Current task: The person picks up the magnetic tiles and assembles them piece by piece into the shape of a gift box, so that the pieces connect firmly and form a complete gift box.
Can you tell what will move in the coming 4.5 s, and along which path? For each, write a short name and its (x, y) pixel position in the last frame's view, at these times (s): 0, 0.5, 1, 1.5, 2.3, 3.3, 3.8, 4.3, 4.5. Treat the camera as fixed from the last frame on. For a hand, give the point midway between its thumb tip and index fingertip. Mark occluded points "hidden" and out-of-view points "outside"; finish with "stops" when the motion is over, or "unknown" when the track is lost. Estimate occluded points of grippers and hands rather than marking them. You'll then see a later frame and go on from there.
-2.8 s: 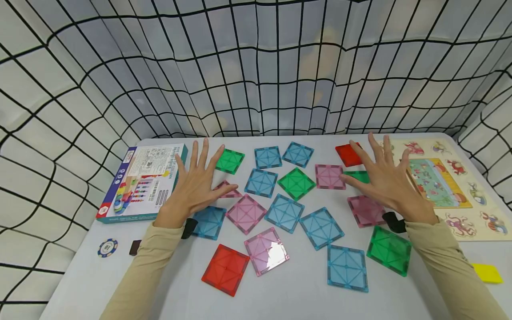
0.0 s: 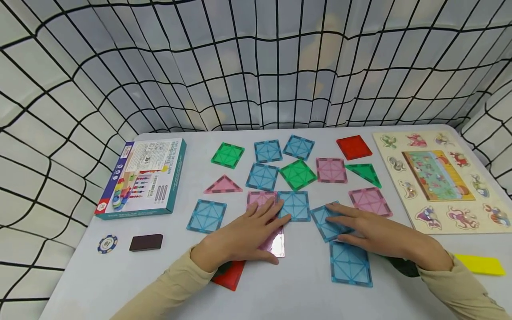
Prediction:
blue square magnetic tile: (330, 221) (334, 227) (333, 229) (309, 237) (299, 234) stops
blue square magnetic tile: (350, 264) (352, 267) (345, 273) (319, 280) (304, 272) stops
red square magnetic tile: (228, 272) (228, 272) (228, 272) (228, 272) (228, 272) (252, 281) (268, 275) (264, 274) (264, 274)
pink square magnetic tile: (370, 203) (370, 203) (370, 203) (370, 203) (370, 203) (370, 203) (370, 203) (339, 203) (325, 201)
right hand: (318, 230) (319, 238) (305, 256) (277, 268) (288, 293) (289, 292) (336, 236) (321, 226) (303, 223)

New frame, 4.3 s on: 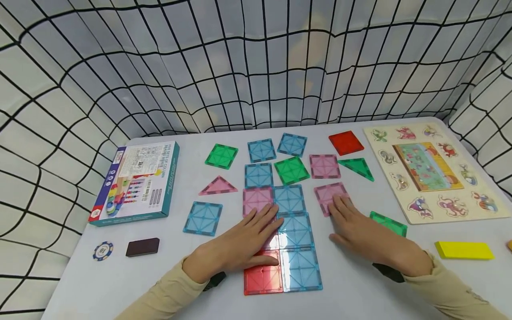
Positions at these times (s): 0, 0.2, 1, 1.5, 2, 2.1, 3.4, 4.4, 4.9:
pink square magnetic tile: (333, 198) (319, 197) stops
green square magnetic tile: (389, 228) (389, 228) (337, 235) (325, 227) stops
blue square magnetic tile: (202, 218) (202, 218) (202, 218) (202, 218) (220, 216) (230, 203) stops
blue square magnetic tile: (258, 175) (258, 175) (258, 175) (258, 175) (258, 175) (258, 175) (259, 173) (218, 237) (227, 234)
right hand: (316, 221) (299, 219) (323, 246) (305, 222) (304, 223) unknown

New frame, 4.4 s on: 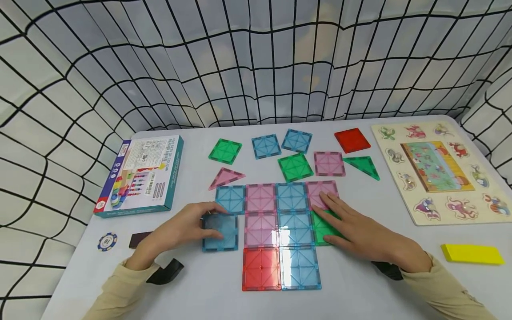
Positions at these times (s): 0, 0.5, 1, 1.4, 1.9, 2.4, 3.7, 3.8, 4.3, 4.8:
green square magnetic tile: (295, 167) (295, 167) (295, 167) (295, 165) (268, 169) (264, 172) stops
pink square magnetic tile: (329, 164) (329, 164) (328, 163) (323, 164) (296, 167) (292, 171) stops
left hand: (217, 225) (230, 226) (236, 213) (282, 185) (254, 188) (249, 183) (228, 163) (213, 175) (207, 205) (203, 201)

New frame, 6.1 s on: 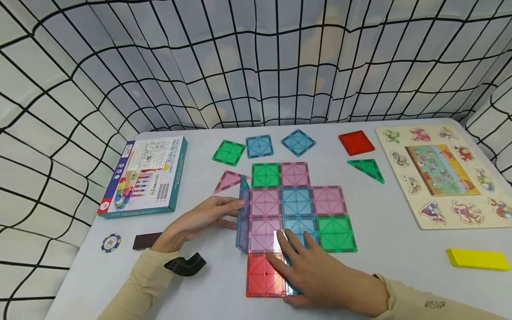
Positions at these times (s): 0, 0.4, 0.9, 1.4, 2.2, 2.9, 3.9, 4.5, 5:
blue square magnetic tile: (298, 276) (298, 262) (297, 249) (306, 248) stops
red square magnetic tile: (266, 275) (263, 262) (263, 249) stops
pink square magnetic tile: (329, 200) (329, 200) (329, 200) (328, 201) (323, 192) (315, 191) (314, 192) stops
green square magnetic tile: (336, 234) (336, 234) (336, 234) (336, 234) (333, 226) (323, 223) stops
left hand: (236, 204) (236, 204) (237, 202) (237, 203) (237, 204) (236, 185) (240, 174) stops
right hand: (265, 276) (268, 263) (273, 247) (331, 191) (340, 176) (314, 167) (298, 169) (295, 144) (291, 145)

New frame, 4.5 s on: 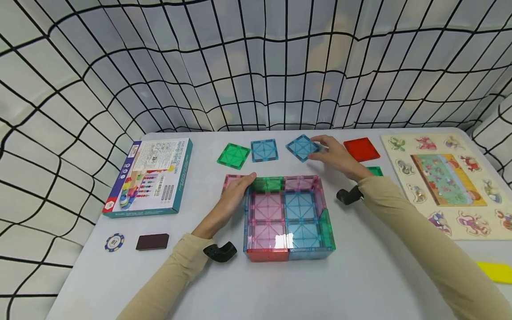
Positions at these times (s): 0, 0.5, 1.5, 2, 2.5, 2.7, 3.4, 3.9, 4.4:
blue square magnetic tile: (303, 148) (303, 149) (264, 188) (265, 193) stops
red square magnetic tile: (362, 149) (362, 149) (362, 149) (362, 149) (358, 149) (358, 147) (306, 172) (302, 191) (302, 192)
right hand: (300, 149) (296, 150) (257, 187) (269, 164) (349, 145) (348, 149) (297, 172) (288, 190) (289, 191)

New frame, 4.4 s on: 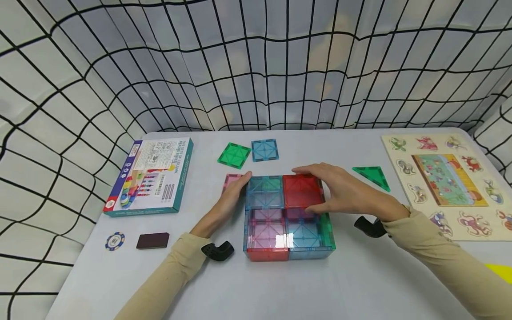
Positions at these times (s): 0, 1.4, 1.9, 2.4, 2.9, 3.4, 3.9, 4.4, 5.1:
green square magnetic tile: (234, 156) (232, 149) (263, 223) (266, 229) stops
blue square magnetic tile: (265, 149) (265, 149) (265, 149) (265, 149) (265, 150) (267, 150) (255, 150) (311, 229) (310, 228)
left hand: (245, 176) (220, 148) (250, 214) (252, 218) (253, 153) (254, 150) (246, 152) (298, 228) (270, 213)
right hand: (290, 190) (294, 191) (293, 193) (293, 193) (294, 193) (299, 191) (306, 190) (306, 186) (312, 196)

